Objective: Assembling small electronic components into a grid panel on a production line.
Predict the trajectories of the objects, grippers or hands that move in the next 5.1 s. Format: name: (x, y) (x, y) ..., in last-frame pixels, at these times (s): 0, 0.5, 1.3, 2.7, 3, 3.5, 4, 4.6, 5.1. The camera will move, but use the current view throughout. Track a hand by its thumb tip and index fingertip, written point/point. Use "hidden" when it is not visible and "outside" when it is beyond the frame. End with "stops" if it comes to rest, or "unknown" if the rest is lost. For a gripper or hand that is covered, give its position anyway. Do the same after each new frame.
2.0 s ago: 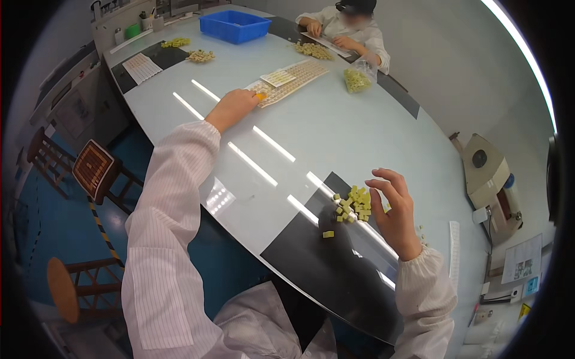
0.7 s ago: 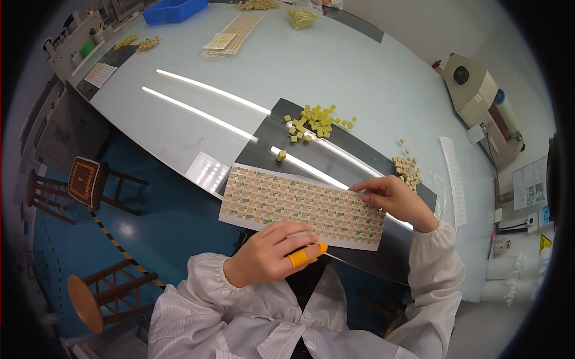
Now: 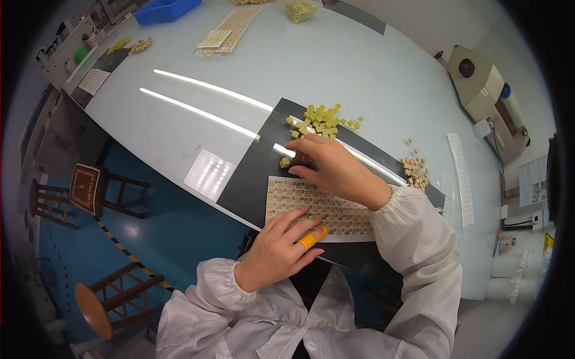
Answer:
grid panel of small components: (322, 209) (335, 214) (358, 220) stops
small yellow block: (285, 162) (286, 167) (291, 185) stops
small yellow block: (361, 118) (361, 118) (361, 118) (360, 118) (355, 124) (349, 123) (343, 118) (347, 123) (297, 182)
left hand: (318, 253)/(320, 231) (343, 261)/(343, 239) (334, 269)/(338, 250) (280, 200)/(275, 180) (278, 199)/(272, 178) (277, 199)/(274, 182) (278, 198)/(273, 180) stops
right hand: (295, 169)/(289, 150) (290, 174)/(289, 164) (386, 178)/(382, 152) (364, 122)/(358, 114) (359, 129)/(356, 123) (350, 124)/(355, 123) (344, 121)/(349, 119) (348, 130)/(349, 125) (307, 192)/(301, 180)

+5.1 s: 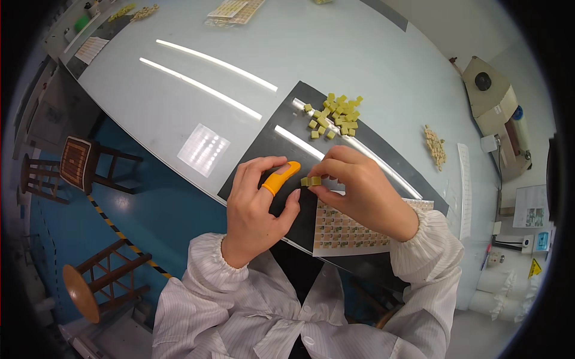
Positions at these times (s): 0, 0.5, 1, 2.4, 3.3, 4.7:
grid panel of small components: (370, 230) (370, 230) (370, 230) (384, 225) (392, 226) (388, 224)
small yellow block: (305, 181) (305, 181) (304, 181) (317, 220) (325, 225) (327, 227)
left hand: (291, 193)/(287, 169) (292, 192)/(287, 169) (292, 191)/(286, 170) (303, 226)/(303, 213) (319, 232)/(318, 216) (319, 233)/(319, 220)
right hand: (320, 190)/(316, 176) (319, 190)/(314, 175) (320, 189)/(318, 175) (350, 237)/(345, 206) (358, 236)/(355, 221) (341, 224)/(345, 214)

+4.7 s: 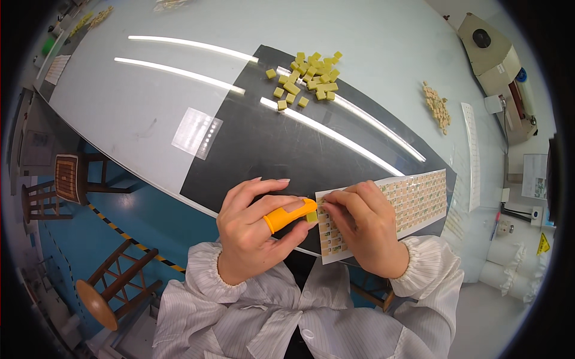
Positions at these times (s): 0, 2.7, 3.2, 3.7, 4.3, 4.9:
right hand: (330, 208)/(333, 198) (320, 219)/(321, 215) (320, 219)/(321, 215) (314, 215)/(326, 203) (324, 228)/(327, 215) (312, 218)/(326, 210)

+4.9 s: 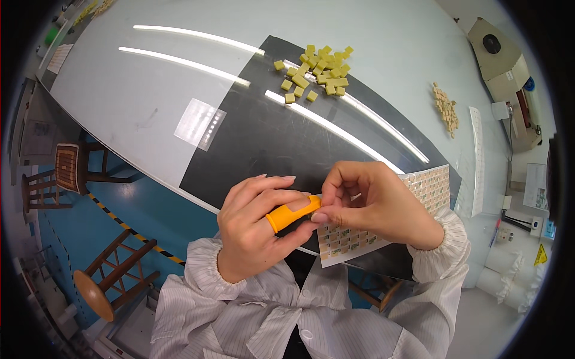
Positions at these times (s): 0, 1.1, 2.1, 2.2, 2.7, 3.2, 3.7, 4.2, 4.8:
tiny beige component: hidden (337, 208) (318, 217) (318, 216) (317, 217) (340, 200) (360, 186) (414, 120) (414, 120)
right hand: (316, 217)/(331, 210) (341, 210)/(348, 206) (325, 221)/(327, 219) (324, 221)/(327, 219) (324, 219)/(327, 218) (313, 221)/(333, 213) (351, 198)/(363, 189) (326, 230)/(330, 217) (328, 226)/(333, 216)

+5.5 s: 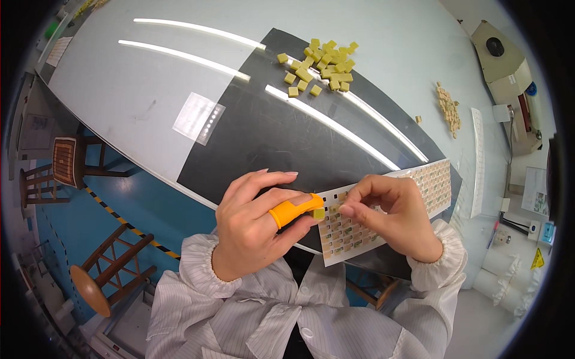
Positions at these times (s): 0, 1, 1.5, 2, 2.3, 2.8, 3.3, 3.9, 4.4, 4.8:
tiny beige component: (335, 210) (321, 214) (321, 214) (321, 214) (321, 214) (321, 213) (321, 211) hidden hidden hidden
tiny beige component: hidden hidden hidden hidden hidden hidden hidden hidden (326, 227) (324, 213)
right hand: (341, 212)/(349, 209) (326, 212)/(332, 217) unknown

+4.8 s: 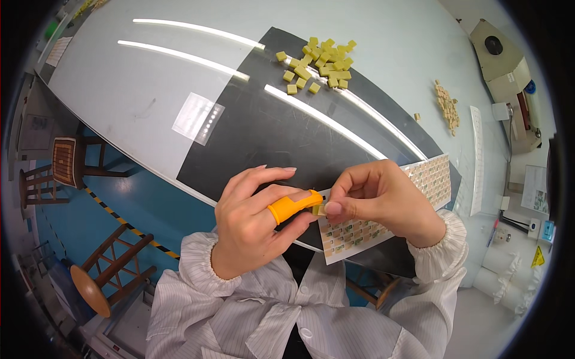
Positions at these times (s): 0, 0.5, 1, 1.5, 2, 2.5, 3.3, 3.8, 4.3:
tiny beige component: (323, 209) (319, 209) (318, 209) (379, 169) (420, 139) stops
tiny beige component: hidden hidden hidden hidden hidden (332, 208) (320, 206) stops
right hand: (328, 209)/(333, 210) (324, 208)/(329, 212) (319, 211)/(327, 211) (327, 210)/(335, 213) (343, 212)/(347, 199) (341, 211)/(344, 204) (329, 201)/(332, 210) (324, 206)/(328, 212) (324, 207)/(327, 212)

